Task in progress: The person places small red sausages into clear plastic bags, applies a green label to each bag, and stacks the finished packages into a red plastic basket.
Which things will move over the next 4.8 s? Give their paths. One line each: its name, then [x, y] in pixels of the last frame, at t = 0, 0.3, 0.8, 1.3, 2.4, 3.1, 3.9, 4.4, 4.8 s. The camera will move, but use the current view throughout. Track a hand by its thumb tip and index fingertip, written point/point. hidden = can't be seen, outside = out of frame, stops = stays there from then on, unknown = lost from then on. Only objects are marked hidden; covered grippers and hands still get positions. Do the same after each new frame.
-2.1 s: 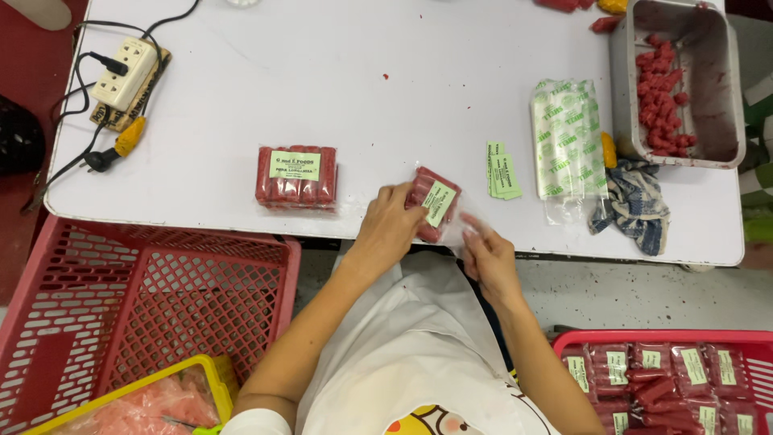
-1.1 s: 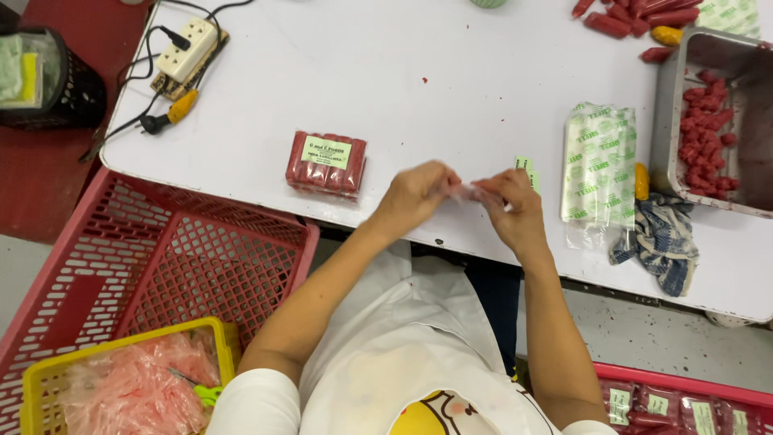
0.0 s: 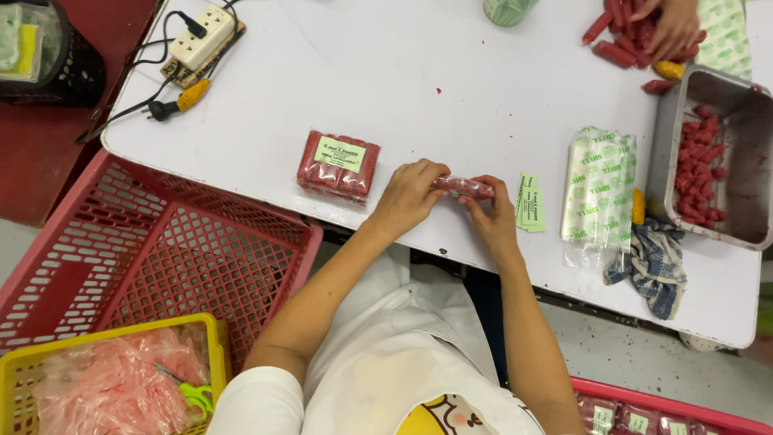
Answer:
labeled sausage package: [464, 187] [462, 190] [343, 148] [337, 150] stops
clear plastic bag: hidden hidden hidden hidden [608, 329] [491, 186] stops
left hand: [443, 192]/[449, 173] [423, 208]/[439, 180] [314, 140]/[306, 122] [467, 207]/[469, 200] [600, 327]/[590, 316] [492, 208]/[501, 207] stops
right hand: [459, 199]/[478, 178] [456, 206]/[481, 168] [357, 166]/[363, 146] [548, 276]/[547, 268] [605, 367]/[603, 367] outside outside outside outside

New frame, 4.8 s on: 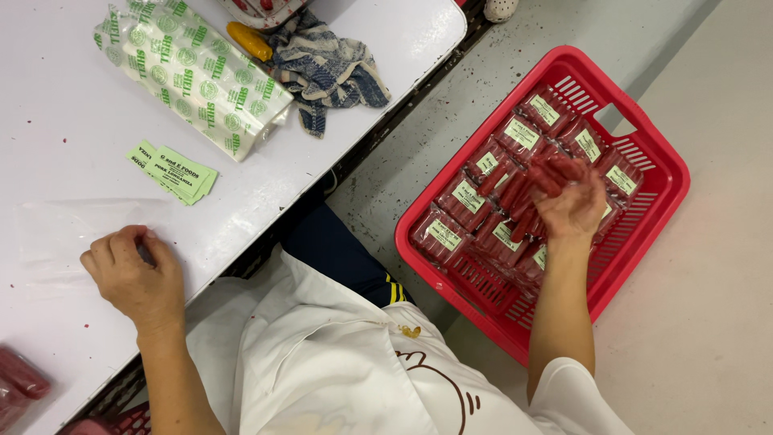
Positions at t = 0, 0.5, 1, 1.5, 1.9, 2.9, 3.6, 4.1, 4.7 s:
clear plastic bag: [87, 238] [83, 243] [81, 239] [81, 301] [87, 281] [129, 291] [123, 300] [127, 285] [144, 278]
bunch of red sausages: [558, 176] [479, 177] [414, 180] [154, 256] [130, 270] [118, 302] [119, 303] [123, 286] [122, 282]
left hand: [137, 239]/[140, 233] [141, 235]/[141, 235] [134, 232]/[143, 241] [130, 254]/[140, 245] [162, 254]/[160, 252] [101, 313]/[92, 292] [99, 305]/[99, 299] [133, 288]/[110, 286] [111, 290]/[82, 286]
right hand: [581, 166]/[572, 164] [498, 201]/[478, 189] [436, 167]/[432, 151] [175, 256]/[154, 221] [182, 276]/[170, 248] [140, 308]/[115, 285] [149, 331]/[116, 312] [156, 288]/[116, 290] [509, 196]/[509, 199]

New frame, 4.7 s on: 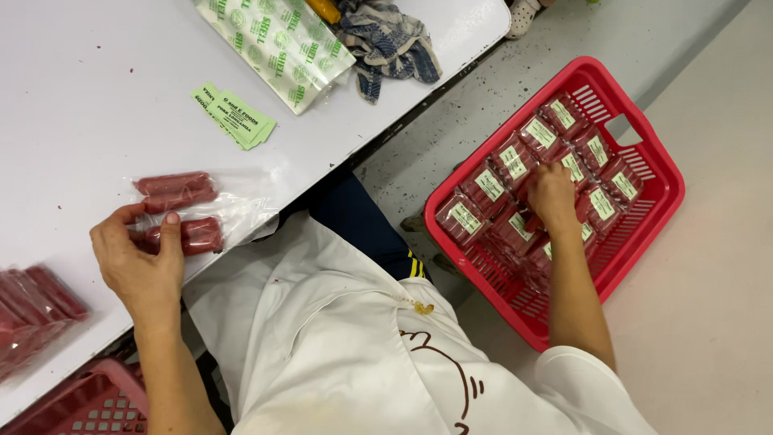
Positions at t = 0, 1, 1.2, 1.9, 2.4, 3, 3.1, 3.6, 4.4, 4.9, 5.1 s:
clear plastic bag: [199, 211] [197, 212] [192, 216] [134, 249] [139, 235] [136, 252] [131, 255] [131, 258] [139, 220] [142, 225] [142, 225]
bunch of red sausages: [179, 213] [188, 212] [194, 209] [119, 246] [138, 220] [136, 235] [132, 238] [130, 241] [129, 201] [131, 207] [131, 207]
single red sausage: [533, 220] [365, 167] [229, 205] hidden hidden hidden hidden hidden hidden hidden hidden
green paper label: hidden hidden hidden hidden hidden hidden hidden hidden [224, 132] [221, 150] [255, 172]
left hand: [168, 219]/[142, 210] [139, 227]/[137, 210] [160, 228]/[148, 204] [147, 273]/[108, 262] [184, 233]/[180, 229] [179, 275]/[172, 263] [186, 288]/[150, 286] [182, 278]/[151, 266] [179, 206]/[168, 204] [237, 173]/[191, 147] [248, 184]/[209, 153]
right hand: [535, 182]/[534, 185] [391, 165]/[393, 153] [247, 198]/[245, 186] [228, 253]/[234, 246] [186, 205]/[168, 196] [178, 244]/[140, 225] [173, 266]/[120, 233] [209, 234]/[169, 206] [240, 146]/[233, 130] [254, 175]/[226, 163] [269, 167]/[264, 157]

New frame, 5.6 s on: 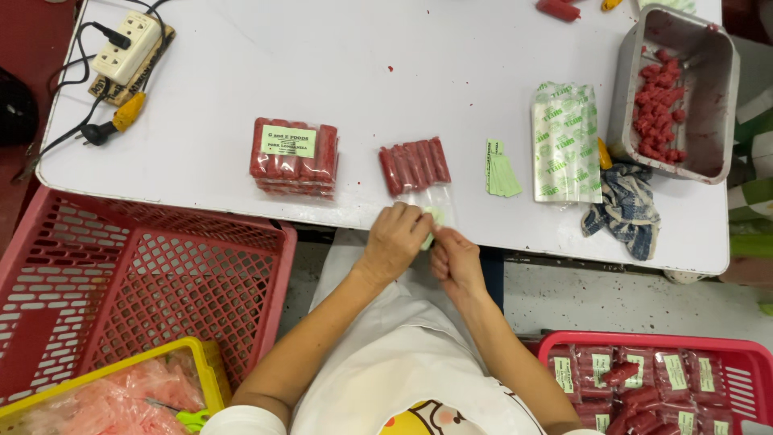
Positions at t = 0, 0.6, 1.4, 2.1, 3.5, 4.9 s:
labeled sausage package: [294, 150] [294, 150] [294, 150] [294, 150] hidden [209, 46]
stack of sausage packages: [296, 180] [296, 180] [296, 180] [296, 180] [296, 180] [229, 70]
clear plastic bag: [418, 179] [432, 201] [445, 229] [427, 219] [321, 145] [195, 25]
bunch of red sausages: [414, 166] [429, 199] [434, 231] [427, 217] [322, 148] [196, 28]
green paper label: [429, 226] [436, 199] [431, 226] hidden [326, 133] [200, 15]
left hand: [429, 216]/[427, 219] [418, 221]/[425, 200] [475, 188]/[470, 185] [413, 223]/[405, 230] [282, 138]/[256, 106] [140, 41]/[163, 67]
right hand: [436, 225]/[438, 241] [442, 208]/[441, 202] [489, 244]/[491, 242] [449, 234]/[452, 241] [341, 163]/[346, 126] [184, 29]/[227, 32]

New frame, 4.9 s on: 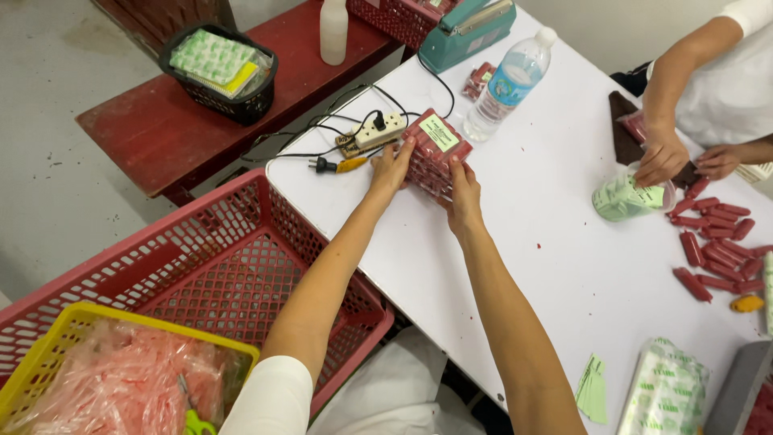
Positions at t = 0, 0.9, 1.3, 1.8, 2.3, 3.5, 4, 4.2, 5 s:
labeled sausage package: [436, 155] [427, 131] stops
stack of sausage packages: [432, 173] [419, 149] stops
clear plastic bag: [437, 139] [433, 119] stops
bunch of red sausages: [437, 141] [433, 121] stops
green paper label: [440, 133] [435, 109] stops
clear plastic bag: hidden hidden hidden hidden [703, 424] outside [595, 384] stops
left hand: [413, 135]/[398, 148] [385, 135]/[386, 129] [489, 215]/[496, 210] outside outside outside [577, 404]/[591, 415] stops
right hand: [453, 149]/[462, 158] [456, 166]/[453, 164] [510, 319]/[504, 307] outside outside outside outside outside outside

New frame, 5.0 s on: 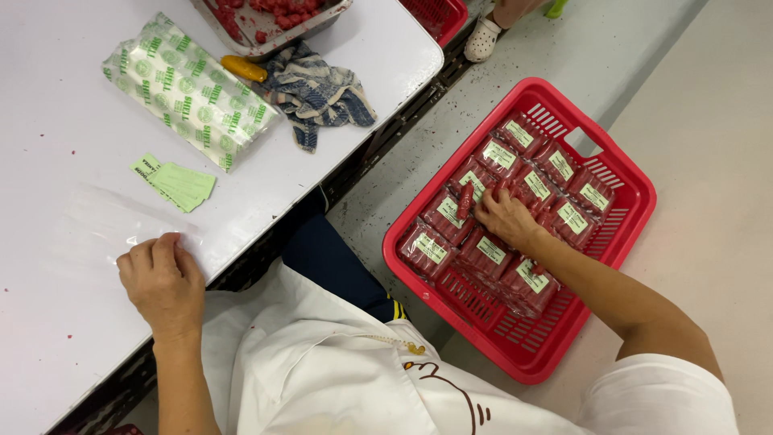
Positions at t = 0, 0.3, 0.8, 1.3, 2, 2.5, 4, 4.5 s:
clear plastic bag: [123, 230] [111, 242] [43, 266] outside [42, 302] [92, 280] [153, 266] [163, 265]
bunch of red sausages: [498, 199] [505, 205] [251, 232] [145, 294] [163, 261] [130, 268] [145, 267] [148, 269]
left hand: [165, 243]/[173, 236] [163, 244]/[166, 238] [103, 275]/[100, 272] [77, 293]/[73, 285] [130, 273]/[139, 263] [163, 260]/[159, 253] [119, 281]/[114, 273] [116, 278]/[101, 277]
right hand: [505, 219]/[475, 205] [498, 203]/[498, 183] [282, 220]/[267, 201] [153, 286]/[144, 264] [170, 272]/[164, 240] [185, 273]/[169, 266] [177, 276]/[182, 263] [403, 216]/[393, 203]

